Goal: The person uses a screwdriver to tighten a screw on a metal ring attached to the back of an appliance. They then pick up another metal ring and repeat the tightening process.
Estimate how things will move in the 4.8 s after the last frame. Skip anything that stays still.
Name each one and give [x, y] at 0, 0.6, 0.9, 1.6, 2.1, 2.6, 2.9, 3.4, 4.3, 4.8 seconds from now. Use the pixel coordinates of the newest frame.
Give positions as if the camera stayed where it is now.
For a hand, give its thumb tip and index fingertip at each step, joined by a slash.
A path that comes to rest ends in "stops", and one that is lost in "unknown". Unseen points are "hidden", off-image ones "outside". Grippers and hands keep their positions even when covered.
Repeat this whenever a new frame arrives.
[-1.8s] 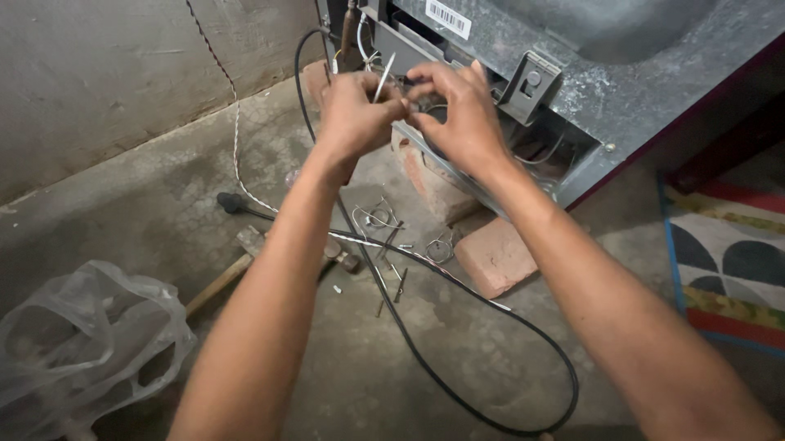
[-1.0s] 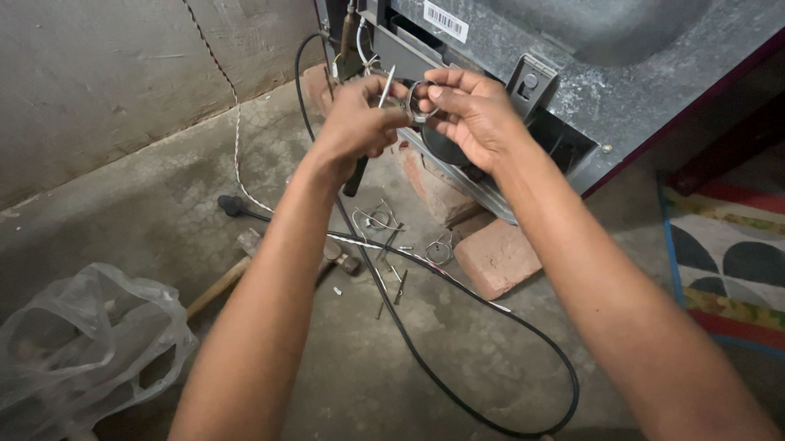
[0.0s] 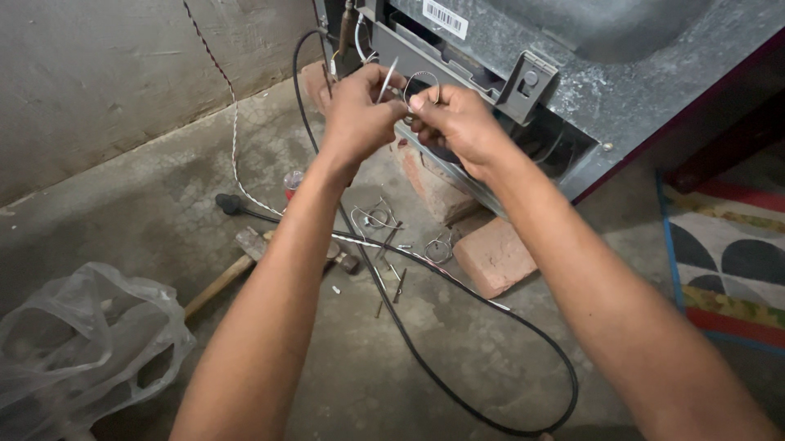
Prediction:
black-handled screwdriver: [372, 120] [383, 125] [379, 127] [364, 136] [364, 176] [359, 199] [361, 208] [362, 210] [363, 227] [364, 226]
metal hose clamp: [422, 93] [422, 92] [420, 92] [411, 126] [410, 155] [393, 163] [391, 163] [387, 164] [347, 154] [347, 154]
bent piece of wire: [374, 222] [374, 222] [374, 222] [374, 222] [374, 222] [374, 222] [374, 222] [374, 222] [374, 222] [391, 182]
left hand: [403, 106]/[398, 88] [406, 109]/[400, 55] [399, 108]/[391, 50] [393, 123]/[394, 116] [398, 165]/[394, 164] [383, 181]/[378, 181] [381, 186]/[377, 190] [379, 191]/[376, 193] [376, 205]/[364, 204] [373, 219]/[369, 217]
right hand: [414, 103]/[415, 109] [415, 99]/[417, 106] [414, 103]/[416, 105] [427, 115]/[412, 107] [416, 159]/[411, 140] [409, 187]/[404, 171] [408, 193]/[402, 175] [406, 190]/[397, 178] [415, 244]/[401, 238] [420, 233]/[415, 231]

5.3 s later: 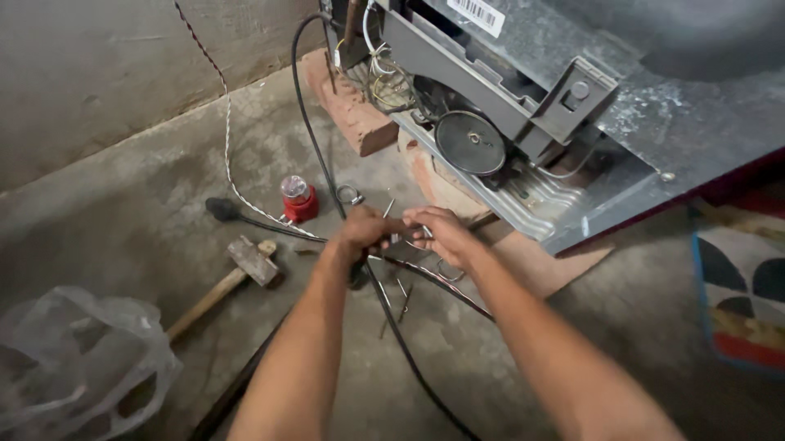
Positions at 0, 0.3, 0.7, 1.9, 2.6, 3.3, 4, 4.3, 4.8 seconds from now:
black-handled screwdriver: [372, 238] [366, 229] [362, 226] [351, 209] [355, 205] [348, 193] [355, 191] [356, 194] [306, 216]
metal hose clamp: [390, 222] [392, 218] [386, 212] [368, 181] [389, 186] [377, 159] [390, 164] [393, 170] [315, 187]
bent piece of wire: [411, 230] [405, 222] [400, 217] [390, 195] [405, 190] [398, 174] [383, 183] [383, 190] [392, 177]
left hand: [400, 225]/[394, 235] [395, 225]/[388, 228] [385, 210]/[388, 215] [367, 183]/[368, 185] [387, 190]/[387, 192] [375, 164]/[375, 165] [383, 179]/[386, 173] [386, 185]/[387, 181] [324, 184]/[317, 192]
right hand: [415, 218]/[408, 217] [411, 217]/[404, 210] [408, 224]/[405, 216] [403, 193]/[399, 195] [416, 172]/[402, 179] [409, 163]/[400, 163] [394, 173]/[389, 186] [387, 187]/[391, 195] [420, 174]/[415, 174]

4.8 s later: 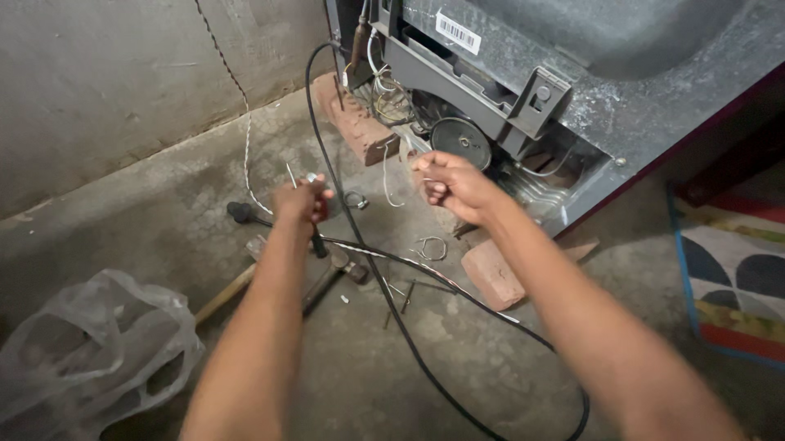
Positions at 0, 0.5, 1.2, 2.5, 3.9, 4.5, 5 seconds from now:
black-handled screwdriver: [305, 211] [323, 214] [349, 202] [369, 143] [376, 137] [378, 142] [383, 149]
metal hose clamp: [314, 181] [335, 181] [375, 178] [414, 110] [428, 111] [452, 101] [446, 103]
bent piece of wire: [394, 170] [383, 201] [400, 283] stops
left hand: [323, 178]/[317, 186] [341, 182]/[340, 189] [376, 177]/[374, 190] [407, 116]/[402, 123] [417, 103]/[422, 110] [424, 123]/[425, 122] [433, 137]/[420, 133]
right hand: [421, 168]/[416, 168] [400, 196]/[397, 198] [405, 193]/[403, 165] [420, 129]/[410, 97] [435, 108]/[426, 112] [446, 104]/[437, 96] [437, 106]/[430, 98]

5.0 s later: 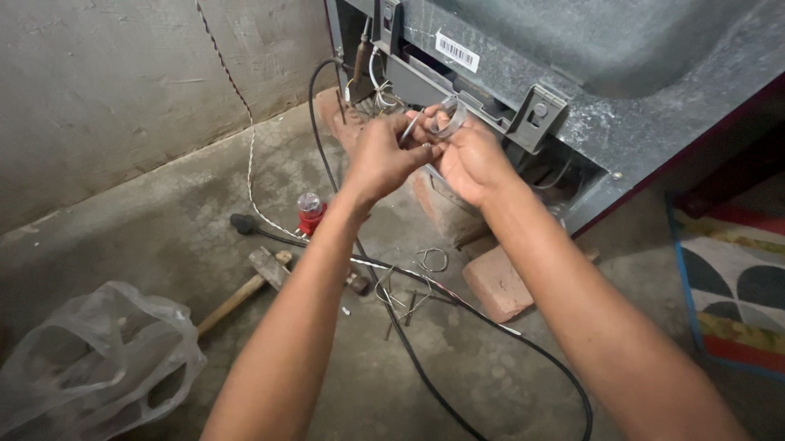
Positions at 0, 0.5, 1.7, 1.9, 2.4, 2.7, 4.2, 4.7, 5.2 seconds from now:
black-handled screwdriver: [386, 162] [378, 140] [365, 150] [364, 147] [365, 147] [370, 144] [375, 135] [375, 143] [379, 146]
metal hose clamp: [446, 118] [439, 124] [420, 123] [417, 120] [413, 129] [418, 125] [431, 123] [426, 131] [428, 133]
left hand: [434, 150]/[421, 146] [426, 118]/[410, 115] [396, 120]/[397, 126] [394, 114]/[389, 119] [395, 109]/[393, 107] [402, 109]/[402, 103] [416, 114]/[416, 113] [417, 114]/[413, 127] [424, 122]/[418, 128]
right hand: [438, 121]/[431, 113] [444, 115]/[432, 106] [419, 128]/[412, 107] [422, 125]/[415, 109] [415, 142]/[421, 131] [415, 134]/[417, 112] [445, 112]/[434, 105] [439, 122]/[428, 115] [445, 123]/[434, 116]

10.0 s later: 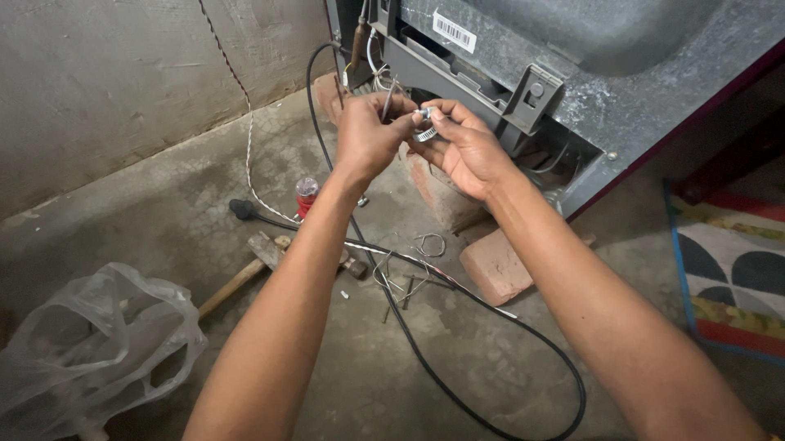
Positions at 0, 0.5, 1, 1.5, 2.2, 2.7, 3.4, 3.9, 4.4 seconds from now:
left hand: [419, 115]/[417, 115] [418, 111]/[418, 114] [414, 107]/[409, 116] [415, 109]/[409, 114] [420, 115]/[415, 118] [412, 106]/[407, 128] [415, 112]/[411, 106] [421, 115]/[420, 108] [422, 116]/[421, 114]

